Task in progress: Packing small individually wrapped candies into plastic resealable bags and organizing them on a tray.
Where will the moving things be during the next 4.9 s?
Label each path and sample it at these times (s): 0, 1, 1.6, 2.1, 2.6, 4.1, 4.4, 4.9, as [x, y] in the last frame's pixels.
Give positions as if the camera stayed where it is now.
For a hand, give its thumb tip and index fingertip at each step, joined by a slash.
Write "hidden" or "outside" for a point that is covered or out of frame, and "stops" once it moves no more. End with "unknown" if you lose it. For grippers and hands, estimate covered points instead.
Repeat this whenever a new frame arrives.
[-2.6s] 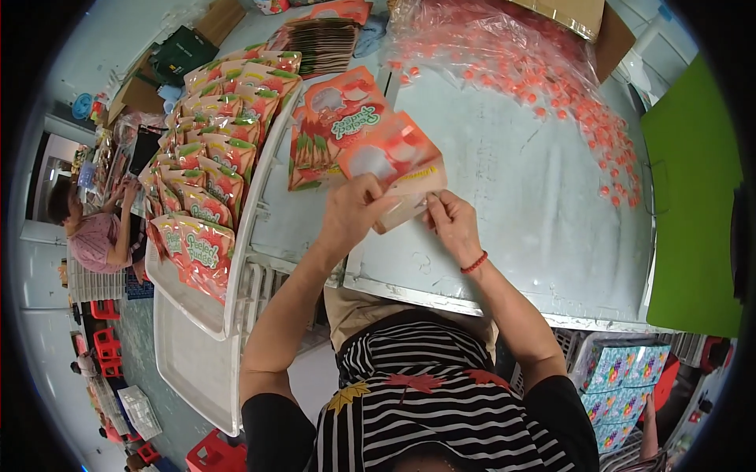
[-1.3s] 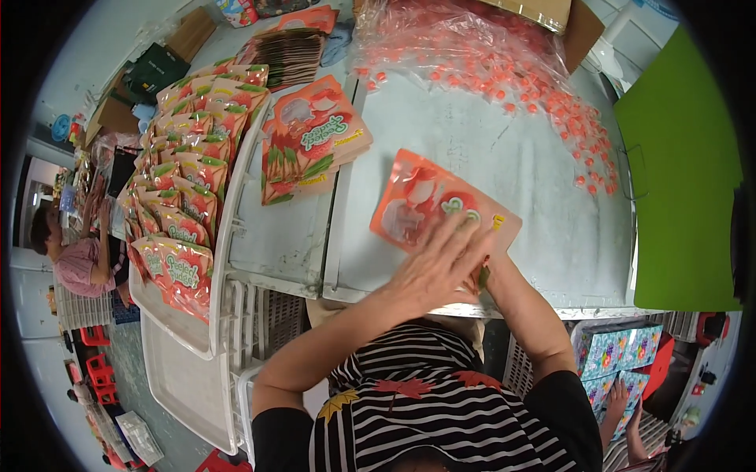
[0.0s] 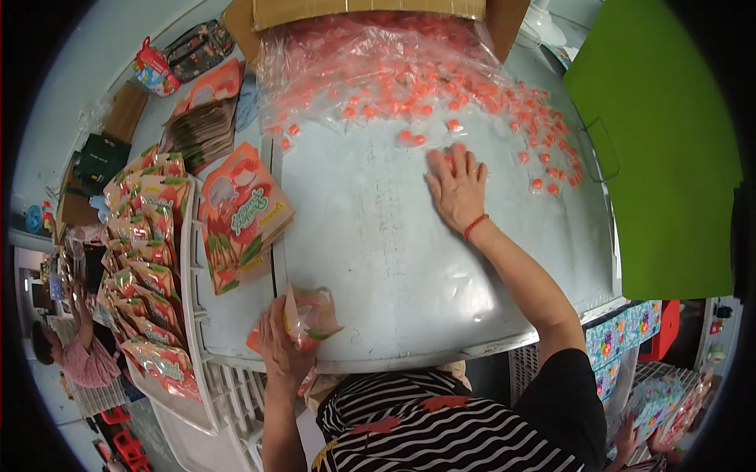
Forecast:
orange resealable candy pouch: [298, 327] [281, 346] [278, 337] [267, 336] [276, 325] [265, 325] [269, 322] [270, 321]
bunch of wrapped orange candies: [446, 156] [412, 197] [396, 215] [363, 275] stops
left hand: [312, 332]/[279, 296] [295, 352]/[252, 323] [294, 345]/[251, 318] [282, 344]/[239, 316] [293, 333]/[249, 302] [285, 334]/[238, 301] stops
right hand: [434, 176]/[441, 152] [471, 210]/[470, 186] [367, 231]/[366, 204] [459, 175]/[470, 149] [517, 172]/[512, 155] [452, 202]/[456, 168] [362, 257]/[369, 224] [570, 160]/[573, 150]

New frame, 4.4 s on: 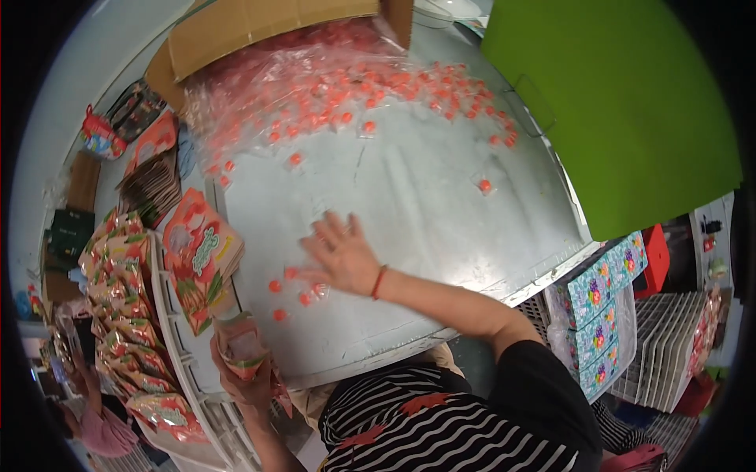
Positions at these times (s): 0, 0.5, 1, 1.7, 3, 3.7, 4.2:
orange resealable candy pouch: [242, 350] [244, 350] [241, 347] [242, 347] [266, 316] [259, 307] [217, 331]
left hand: [265, 354]/[214, 334] [262, 355]/[214, 335] [263, 352]/[214, 331] [265, 350]/[217, 328] [296, 327]/[236, 287] [295, 305]/[239, 278] [245, 327]/[177, 320]
right hand: [313, 271]/[311, 238] [501, 124]/[502, 114] [544, 135]/[531, 127] [509, 129]/[493, 125] [348, 231]/[353, 215] [259, 272]/[266, 273] [314, 296]/[305, 256]

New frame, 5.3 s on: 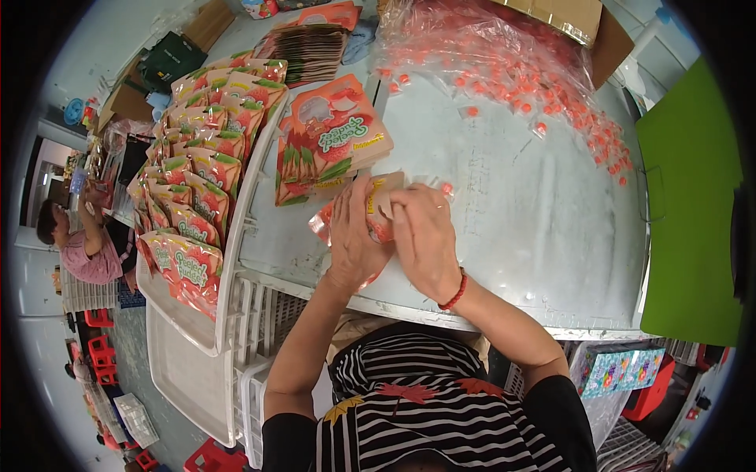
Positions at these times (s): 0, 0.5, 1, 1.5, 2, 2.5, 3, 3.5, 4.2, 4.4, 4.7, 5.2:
orange resealable candy pouch: [369, 215] [352, 197] [351, 200] [299, 216] [351, 210] [369, 205] [372, 198] [341, 216] [375, 223] [362, 257] [374, 252] [367, 257]
bunch of wrapped orange candies: [435, 195] [432, 192] [431, 190] [429, 188] [426, 207] [425, 155] [385, 197] [341, 216] hidden hidden hidden hidden
left hand: [400, 223]/[366, 174] [390, 212]/[328, 159] [386, 210]/[333, 160] [332, 231]/[266, 198] [377, 229]/[318, 174] [390, 226]/[344, 171] [394, 220]/[342, 166] [373, 232]/[306, 187] [399, 226]/[324, 165] [354, 220]/[359, 178] [363, 221]/[381, 222] [333, 226]/[351, 220]
right hand: [403, 203]/[401, 186] [346, 222]/[346, 187] [365, 207]/[367, 177] [368, 222]/[377, 182] [381, 237]/[389, 208] [434, 123]/[430, 132] [422, 158]/[406, 157] [448, 195]/[452, 184] [386, 231]/[397, 207] [391, 265]/[408, 244] [414, 290]/[432, 267] [412, 234]/[430, 220]

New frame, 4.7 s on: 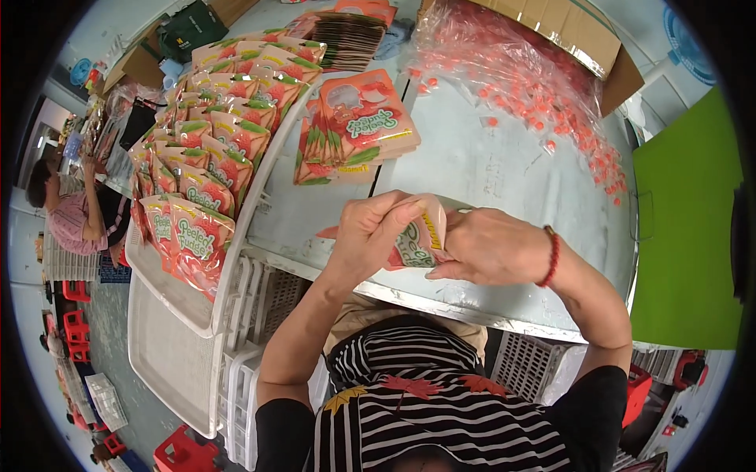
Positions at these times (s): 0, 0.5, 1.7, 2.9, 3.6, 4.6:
orange resealable candy pouch: [411, 236] [408, 239] [381, 246] [151, 250] [166, 226] [145, 240]
left hand: [407, 204]/[420, 209] [381, 205]/[396, 202] [365, 219]/[374, 212] [146, 270]/[131, 273] [158, 244]/[149, 239] [154, 253]/[145, 258]
right hand: [445, 275]/[462, 255] [452, 221]/[471, 210] [411, 238]/[419, 218] [165, 249]/[171, 238] [274, 287]/[266, 278] [270, 218]/[273, 207]

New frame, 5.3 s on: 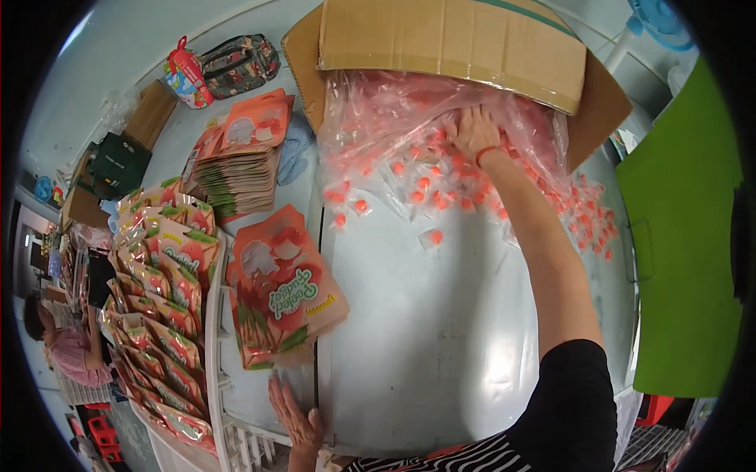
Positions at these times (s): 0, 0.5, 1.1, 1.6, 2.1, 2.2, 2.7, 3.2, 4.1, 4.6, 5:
orange resealable candy pouch: [287, 277] [287, 277] [288, 275] [305, 296] [327, 332] [340, 339] [367, 358] [366, 420] [313, 422] stops
bunch of wrapped orange candies: hidden hidden hidden hidden hidden hidden hidden hidden [423, 306] [428, 324] [417, 329]
left hand: [315, 409]/[283, 383] [318, 405]/[286, 384] [321, 326]/[317, 311] [341, 327]/[331, 329] [365, 369]/[356, 355] [379, 376]/[371, 357] [412, 393]/[407, 369] [420, 438]/[421, 396] [335, 424]/[281, 404] [325, 425]/[275, 408] [323, 423]/[275, 407]
right hand: [448, 120]/[461, 104] [463, 106]/[472, 100] [495, 182]/[494, 153] [390, 353]/[385, 338] [391, 382]/[384, 375] [392, 378]/[392, 377] [396, 349]/[373, 344] [395, 406]/[371, 393] [405, 332]/[414, 300] [466, 344]/[486, 298] [402, 356]/[416, 314]

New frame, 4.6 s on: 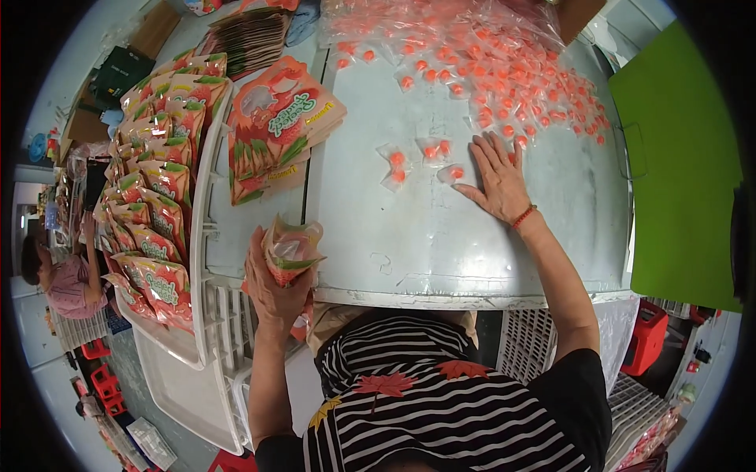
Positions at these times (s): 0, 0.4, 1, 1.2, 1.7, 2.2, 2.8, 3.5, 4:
orange resealable candy pouch: [291, 257] [289, 254] [290, 254] [289, 251] [279, 253] [280, 252] [277, 256] [275, 248] hidden
bunch of wrapped orange candies: [421, 163] [409, 165] [381, 191] [380, 189] [376, 212] stops
bunch of wrapped orange candies: hidden hidden hidden hidden hidden [463, 150] [463, 161] [363, 177] [354, 185]
left hand: [308, 265]/[256, 229] [306, 262]/[255, 225] [309, 260]/[256, 224] [309, 258]/[255, 221] [300, 258]/[247, 225] [297, 259]/[245, 224] [302, 262]/[244, 227] [292, 256]/[241, 221] unknown
right hand: [459, 189]/[478, 139] [393, 187]/[408, 138] [442, 176]/[476, 146] [374, 195]/[409, 150] [385, 163]/[402, 131] [485, 146]/[486, 127] [545, 158]/[530, 144] [357, 182]/[360, 152] [444, 121]/[448, 102]

